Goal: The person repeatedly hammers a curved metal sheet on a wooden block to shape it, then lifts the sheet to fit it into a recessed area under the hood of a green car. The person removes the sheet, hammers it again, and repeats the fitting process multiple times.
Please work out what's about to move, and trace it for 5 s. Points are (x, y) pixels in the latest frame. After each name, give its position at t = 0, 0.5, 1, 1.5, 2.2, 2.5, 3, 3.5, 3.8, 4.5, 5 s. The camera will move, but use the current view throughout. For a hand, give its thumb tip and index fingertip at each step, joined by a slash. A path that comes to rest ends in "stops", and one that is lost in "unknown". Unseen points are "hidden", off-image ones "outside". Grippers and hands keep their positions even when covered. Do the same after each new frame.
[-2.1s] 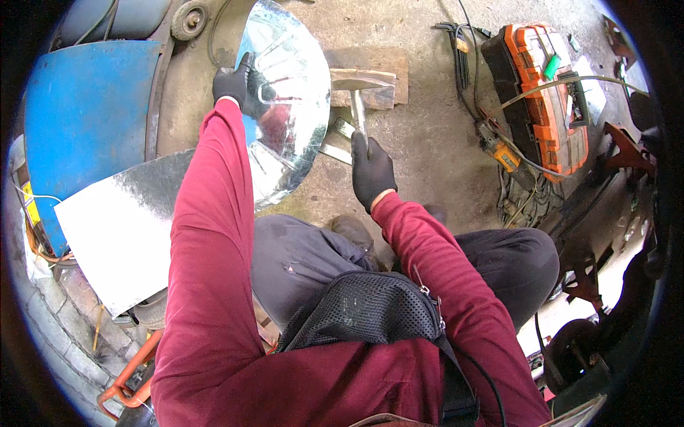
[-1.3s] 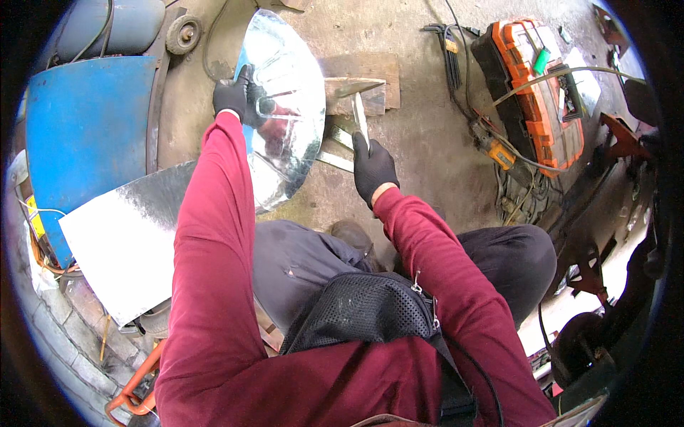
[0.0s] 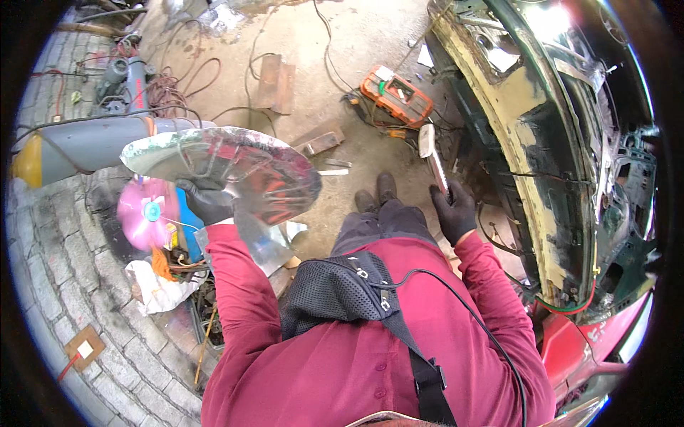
semicircular ribbed shiny metal sheet: (230, 169) (233, 133) (250, 119) (289, 104) (254, 148) (248, 165) (287, 174) (301, 168) (303, 167) (299, 171) (285, 173)
metal-handled hammer: (435, 165) (358, 101) (434, 80) (460, 110) (401, 139) (403, 134) (366, 170) (340, 153) (331, 157) (337, 141) (374, 165)
left hand: (182, 182)/(195, 167) (167, 146)/(173, 117) (171, 137)/(177, 104) (219, 112)/(248, 104) (190, 135)/(207, 146) (197, 155)/(204, 176) (259, 170)/(263, 185) (281, 162)/(280, 175) (285, 160)/(283, 170) (282, 165)/(279, 176) (265, 171)/(258, 173)
right hand: (431, 190)/(435, 186) (360, 162)/(361, 139) (389, 127)/(389, 128) (426, 124)/(404, 128) (397, 185)/(400, 180) (403, 176)/(400, 173) (371, 182)/(374, 183) (341, 163)/(344, 169) (332, 166)/(334, 170) (337, 153)/(340, 158) (377, 178)/(379, 178)

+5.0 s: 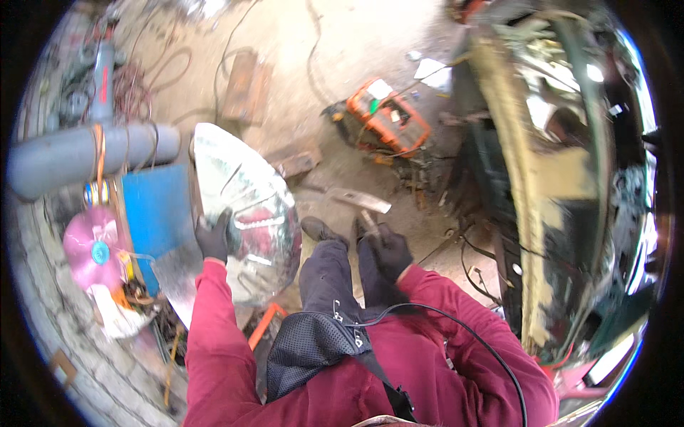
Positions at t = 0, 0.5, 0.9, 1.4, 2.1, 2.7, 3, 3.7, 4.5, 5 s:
semicircular ribbed shiny metal sheet: (252, 211) (202, 132) hidden hidden hidden (611, 195) (588, 199) (538, 207) (518, 203) (518, 198)
metal-handled hammer: (366, 216) (555, 280) (622, 293) hidden hidden hidden hidden hidden hidden hidden
left hand: (227, 209)/(219, 209) (130, 138)/(139, 133) unknown
right hand: (368, 235)/(369, 232) (542, 313)/(538, 296) (611, 318)/(612, 311) (589, 277)/(590, 275) unknown

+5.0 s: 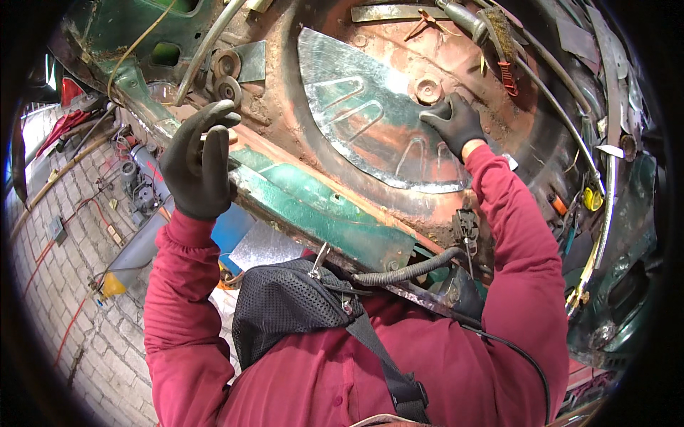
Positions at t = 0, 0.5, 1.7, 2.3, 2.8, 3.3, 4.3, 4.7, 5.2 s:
semicircular ribbed shiny metal sheet: (372, 120) (384, 120) (386, 132) (390, 126) (380, 116) (392, 119) (364, 143) stops
left hand: (215, 131)/(224, 106) (210, 130)/(221, 104) (358, 63)/(363, 39) (390, 40)/(382, 18) unknown
right hand: (425, 119)/(446, 108) (436, 111)/(459, 101) (440, 118)/(465, 110) (453, 112)/(472, 101) (454, 102)/(467, 93) (457, 101)/(465, 91) (506, 228)/(525, 216) (364, 370)/(368, 368) (357, 399)/(362, 387)

